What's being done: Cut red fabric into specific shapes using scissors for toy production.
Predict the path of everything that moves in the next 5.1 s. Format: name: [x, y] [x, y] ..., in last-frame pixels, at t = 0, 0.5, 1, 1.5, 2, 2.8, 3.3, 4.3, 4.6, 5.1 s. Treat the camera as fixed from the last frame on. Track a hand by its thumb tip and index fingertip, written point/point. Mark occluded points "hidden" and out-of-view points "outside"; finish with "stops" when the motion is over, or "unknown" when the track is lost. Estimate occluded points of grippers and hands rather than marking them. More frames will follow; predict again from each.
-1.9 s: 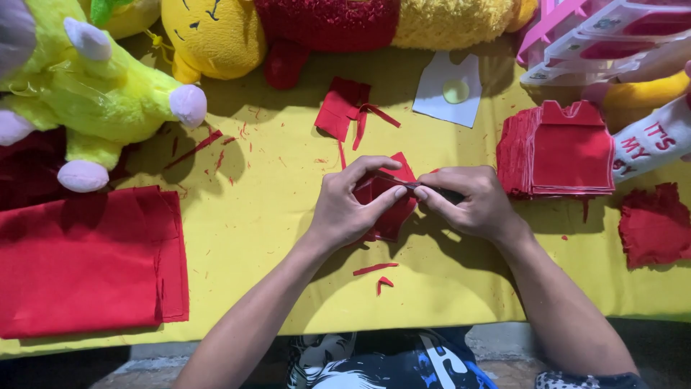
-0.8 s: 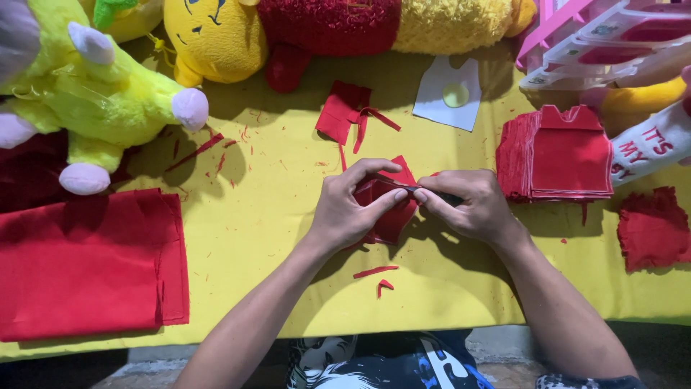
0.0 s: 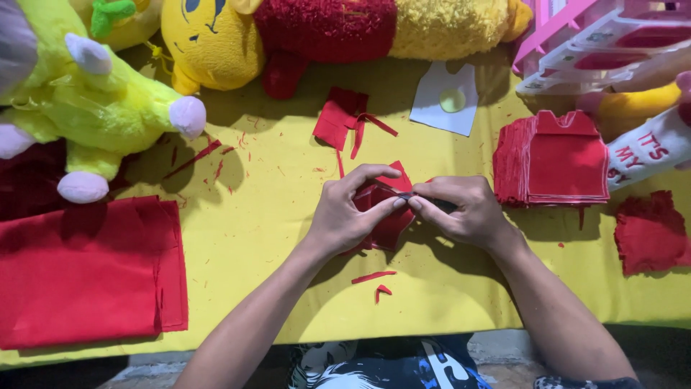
black thread snips: [428, 200] [426, 200] [427, 200] [428, 197] [429, 197] [446, 179] [441, 189] [434, 202] stops
left hand: [400, 202]/[400, 175] [401, 202]/[401, 172] [399, 201]/[400, 171] [397, 197]/[402, 169] [398, 196]/[402, 171] [395, 192]/[398, 179] [394, 193]/[397, 180] [399, 199]/[404, 192] [402, 204]/[406, 196] [403, 204]/[407, 198]
right hand: [414, 201]/[405, 194] [412, 202]/[404, 192] [416, 199]/[405, 192] [415, 197]/[406, 190] [416, 194]/[406, 191] [428, 174]/[421, 165] [419, 189]/[416, 177] [417, 202]/[411, 194] [416, 201]/[407, 193] [416, 200]/[405, 191]

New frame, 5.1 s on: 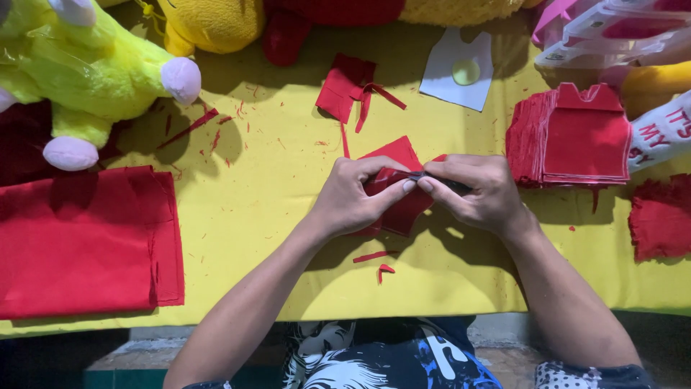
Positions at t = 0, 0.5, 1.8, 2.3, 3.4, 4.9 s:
black thread snips: [442, 182] [442, 181] [439, 184] [440, 182] [435, 185] [456, 161]
left hand: [411, 182]/[416, 175] [411, 181]/[417, 176] [409, 183]/[415, 178] [405, 182]/[409, 183] [404, 188]/[407, 191] [407, 186]/[414, 186]
right hand: [424, 178]/[413, 169] [423, 178]/[414, 169] [420, 180]/[413, 174] [422, 179]/[411, 170] [417, 182]/[410, 175] [436, 158]/[429, 152]

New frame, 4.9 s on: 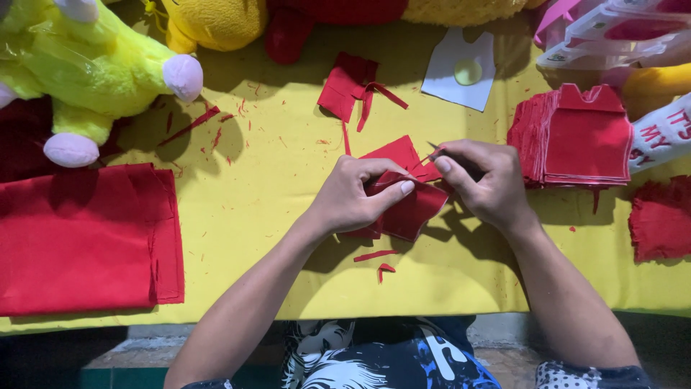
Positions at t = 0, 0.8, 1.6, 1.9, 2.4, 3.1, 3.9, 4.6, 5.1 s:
red fabric piece with chalk outline: [405, 202] [403, 197] [409, 192] [410, 186] [403, 183] [398, 156] [407, 180] [388, 161] [378, 159]
black thread snips: [458, 161] [456, 183] [465, 172] [468, 173] [466, 174] [470, 151] [465, 161] [469, 170] [461, 185]
left hand: [409, 185]/[416, 186] [407, 177]/[413, 176] [408, 180]/[414, 171] [406, 180]/[404, 166] [409, 192]/[402, 165] [374, 137]/[389, 107] [415, 194]/[418, 180] [397, 178]/[411, 173] [409, 172]/[411, 155]
right hand: [438, 157]/[431, 151] [426, 185]/[423, 181] [435, 175]/[434, 173] [437, 178]/[439, 175] [430, 172]/[429, 168] [432, 153]/[432, 150] [428, 158]/[428, 167] [471, 165]/[440, 158] [442, 186]/[420, 170]

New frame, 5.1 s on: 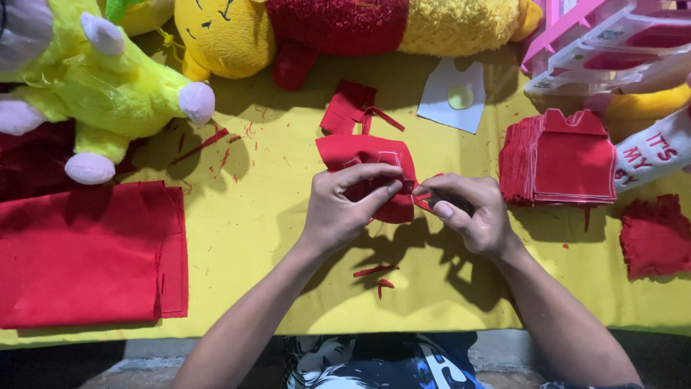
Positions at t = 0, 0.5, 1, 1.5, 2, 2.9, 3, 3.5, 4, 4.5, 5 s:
left hand: [402, 186]/[403, 171] [402, 181]/[399, 161] [404, 181]/[400, 158] [404, 178]/[400, 157] [410, 188]/[408, 168] stops
right hand: [433, 199]/[412, 185] [430, 192]/[412, 187] [431, 190]/[412, 189] [430, 189]/[414, 194] [433, 190]/[417, 196] [430, 191]/[415, 197] [428, 191]/[413, 197] stops

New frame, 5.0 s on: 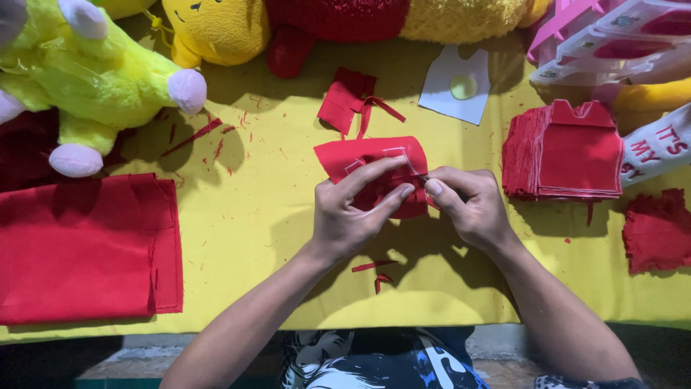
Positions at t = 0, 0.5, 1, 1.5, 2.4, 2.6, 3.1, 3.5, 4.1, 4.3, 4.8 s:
red fabric piece with chalk outline: [378, 173] [378, 175] [379, 174] [380, 176] [381, 178] [381, 178] [384, 180] [384, 180] [389, 177] stops

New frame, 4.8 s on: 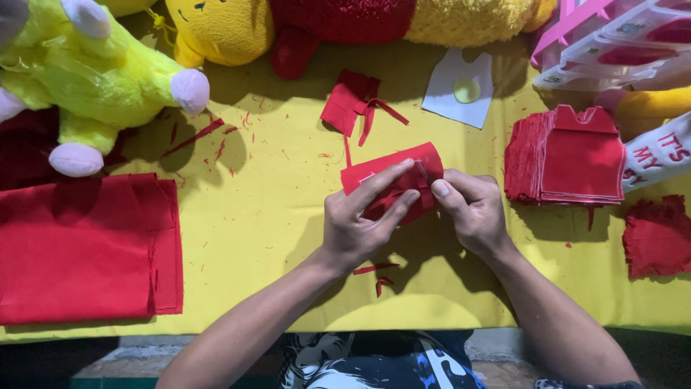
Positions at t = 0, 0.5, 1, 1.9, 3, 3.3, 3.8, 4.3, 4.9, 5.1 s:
right hand: [438, 183]/[425, 198] [437, 182]/[423, 196] [438, 184]/[424, 194] [438, 181]/[438, 208] [438, 182]/[432, 206] [439, 181]/[432, 204] [437, 181]/[431, 205] [441, 180]/[435, 206] [439, 181]/[436, 207] [442, 182]/[440, 209]

